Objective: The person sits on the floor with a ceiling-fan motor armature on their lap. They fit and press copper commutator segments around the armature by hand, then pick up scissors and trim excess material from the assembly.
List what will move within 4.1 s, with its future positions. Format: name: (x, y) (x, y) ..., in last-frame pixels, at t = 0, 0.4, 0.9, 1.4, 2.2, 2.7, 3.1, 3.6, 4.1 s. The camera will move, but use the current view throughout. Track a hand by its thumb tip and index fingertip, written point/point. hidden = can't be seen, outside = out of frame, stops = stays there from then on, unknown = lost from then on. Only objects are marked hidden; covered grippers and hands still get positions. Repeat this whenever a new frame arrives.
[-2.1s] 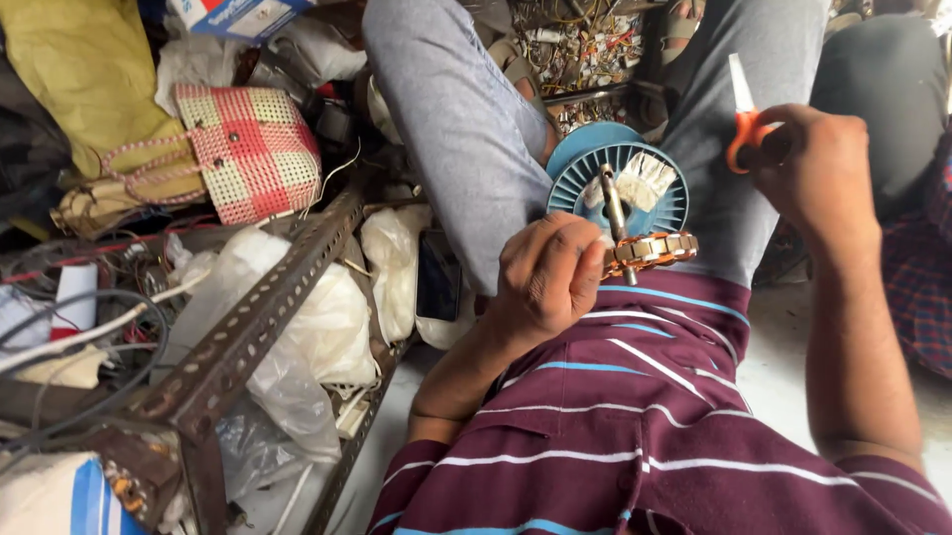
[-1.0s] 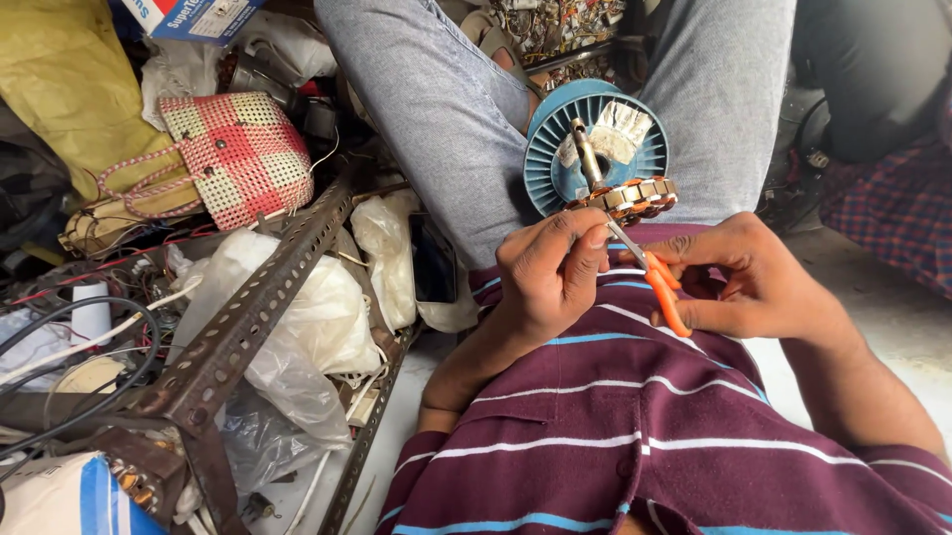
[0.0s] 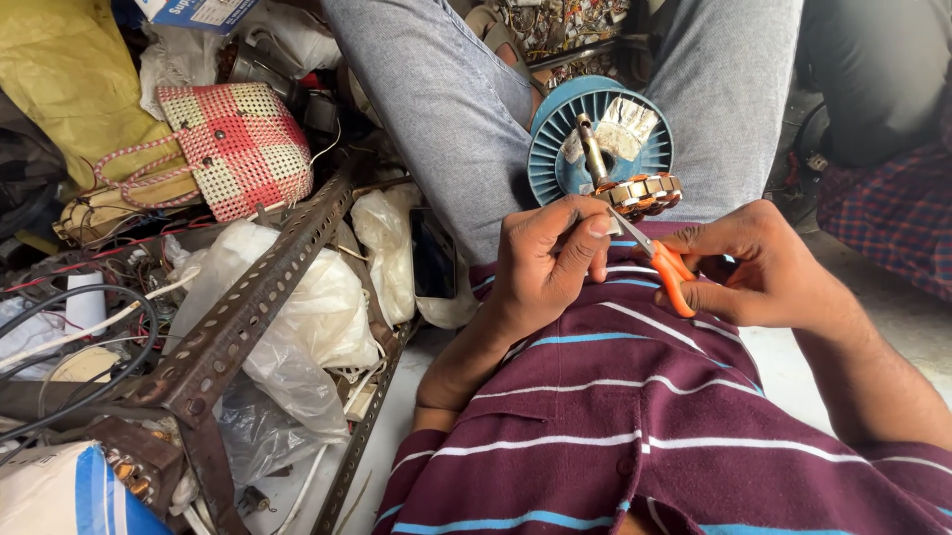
orange-handled scissors: (662, 262) (657, 262) (651, 260) (658, 258) (759, 130) (714, 155) stops
fan motor armature with steel shaft: (619, 196) (619, 196) (619, 196) (619, 196) (619, 196) (619, 196) (619, 196) (605, 219) (602, 217)
small white insulation piece: (613, 224) (597, 216) (610, 215) (609, 214) (561, 223) (594, 269) (607, 282) (586, 228) (593, 224)
left hand: (604, 218)/(614, 223) (588, 209)/(599, 205) (600, 213)/(604, 205) (598, 209)/(608, 215) (555, 214)/(562, 218) (595, 269)/(577, 265) (573, 286)/(578, 292) (506, 212)/(522, 219) (523, 217)/(529, 197)
right hand: (679, 295)/(652, 248) (666, 301)/(654, 243) (657, 301)/(641, 245) (669, 294)/(646, 244) (732, 165)/(770, 137) (685, 208)/(704, 194) (606, 280)/(627, 265) (583, 215)/(593, 221) (593, 215)/(600, 221)

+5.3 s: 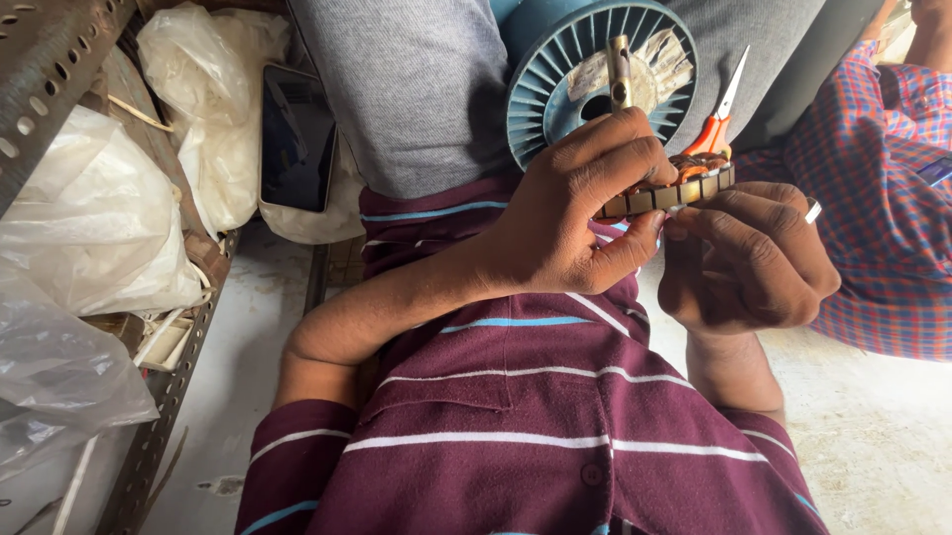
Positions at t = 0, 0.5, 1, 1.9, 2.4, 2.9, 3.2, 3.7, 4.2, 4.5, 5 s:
fan motor armature with steel shaft: (640, 190) (640, 198) (642, 205) (629, 194) (665, 229) (674, 221) (674, 221) (663, 210) (650, 205) (649, 204) (649, 213)
small white insulation piece: hidden (670, 221) (665, 219) hidden hidden (753, 344) (684, 333) (693, 245) (688, 235) (688, 232) (688, 248)
left hand: (654, 219)/(665, 184) (668, 238)/(655, 188) (658, 215)/(655, 177) (687, 207)/(691, 137) (627, 294)/(654, 265) (703, 455)/(747, 363) (684, 351)/(667, 313) (655, 256)/(655, 248) (650, 253)/(668, 238) (648, 252)/(666, 241) (678, 276)/(694, 210)
right hand: (678, 212)/(693, 208) (672, 227)/(723, 193) (685, 243)/(798, 194) (696, 206)/(749, 174) (755, 284)/(808, 245) (681, 323)/(714, 328) (672, 316)/(709, 319) (694, 234)/(709, 248) (682, 222)/(703, 236) (680, 225)/(699, 232) (681, 250)/(719, 224)

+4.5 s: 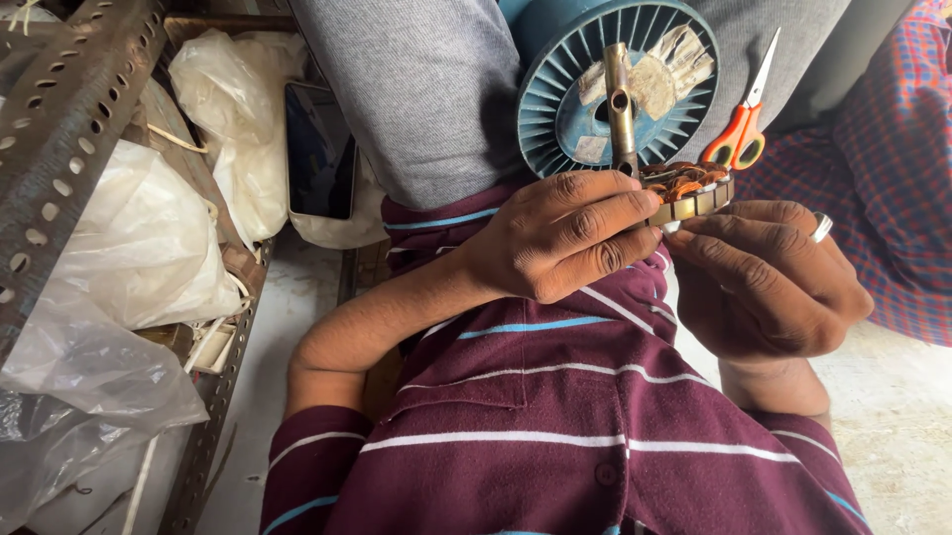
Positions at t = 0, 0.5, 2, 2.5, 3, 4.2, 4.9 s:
orange-handled scissors: (745, 120) (745, 120) (745, 120) (745, 120) (745, 120) (745, 120) (744, 187)
fan motor armature with steel shaft: (643, 198) (638, 208) (636, 233) (649, 265) stops
small white insulation piece: hidden hidden hidden hidden outside hidden (698, 390)
left hand: (640, 247)/(657, 236) (664, 273)/(672, 206) (678, 286)/(669, 220) (641, 181)/(615, 152) (714, 65)/(708, 43) (702, 469)/(695, 485) (686, 379)/(681, 396)
right hand: (668, 220)/(685, 226) (668, 245)/(707, 218) outside outside outside (707, 461)/(724, 452) (735, 261)/(777, 232)

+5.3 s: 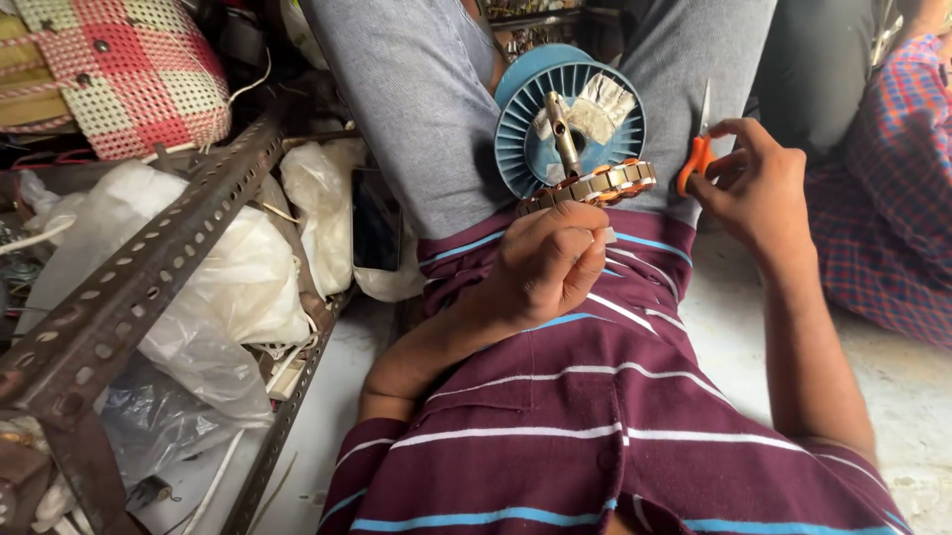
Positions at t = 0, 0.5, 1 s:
orange-handled scissors: (699, 150) (656, 280) (648, 275)
small white insulation piece: (608, 235) (634, 235) (637, 227)
left hand: (605, 235)/(588, 243) (631, 236)/(612, 243) (635, 237)/(619, 247)
right hand: (693, 178)/(714, 135) (686, 323)/(669, 255) (685, 323)/(663, 253)

